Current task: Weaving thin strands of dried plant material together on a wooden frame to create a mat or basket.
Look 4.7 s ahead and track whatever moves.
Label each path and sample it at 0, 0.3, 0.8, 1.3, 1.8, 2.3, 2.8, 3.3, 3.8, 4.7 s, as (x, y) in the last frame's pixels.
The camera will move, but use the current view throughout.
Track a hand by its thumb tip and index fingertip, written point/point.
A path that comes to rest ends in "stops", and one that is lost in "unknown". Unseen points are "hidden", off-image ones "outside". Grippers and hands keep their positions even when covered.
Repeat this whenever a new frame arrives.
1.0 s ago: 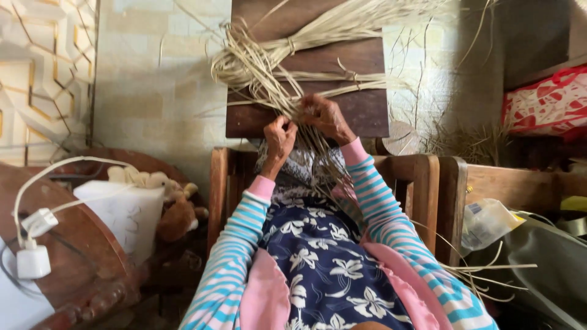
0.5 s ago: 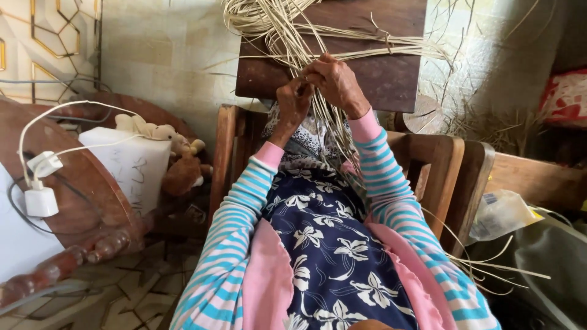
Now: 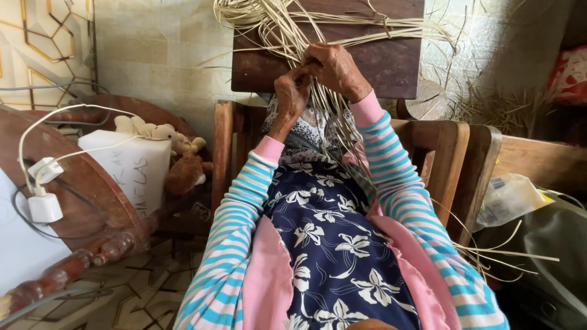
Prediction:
bunch of partly woven dried plant strands: (305, 60) (313, 65) (313, 65) (319, 71) (324, 76) (324, 75) (325, 75) (325, 73) (324, 77) (325, 80)
left hand: (314, 75)/(313, 76) (315, 73)/(311, 77) (308, 71)/(308, 78) (310, 75)/(306, 85) (311, 79)/(310, 87) (312, 79)/(310, 89) (313, 78)/(308, 90) (314, 80)/(314, 86) stops
right hand: (306, 63)/(306, 65) (316, 74)/(319, 78) (317, 85)/(314, 84) (315, 88)/(319, 100) (323, 93)/(320, 103) (326, 90)/(320, 89) (323, 91)/(324, 99) (324, 87)/(328, 93) (322, 97)/(325, 110) (324, 108)/(317, 108)

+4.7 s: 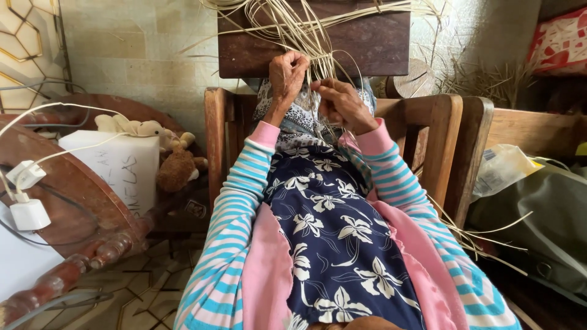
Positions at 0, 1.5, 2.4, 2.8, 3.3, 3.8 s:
bunch of partly woven dried plant strands: (318, 60) (311, 57) (310, 52) (308, 52) (306, 50) (315, 54)
right hand: (320, 88)/(313, 89) (311, 50)/(313, 61) (311, 49)/(312, 46) (309, 38)/(308, 44) (296, 49)/(303, 54) (316, 65)/(325, 68)

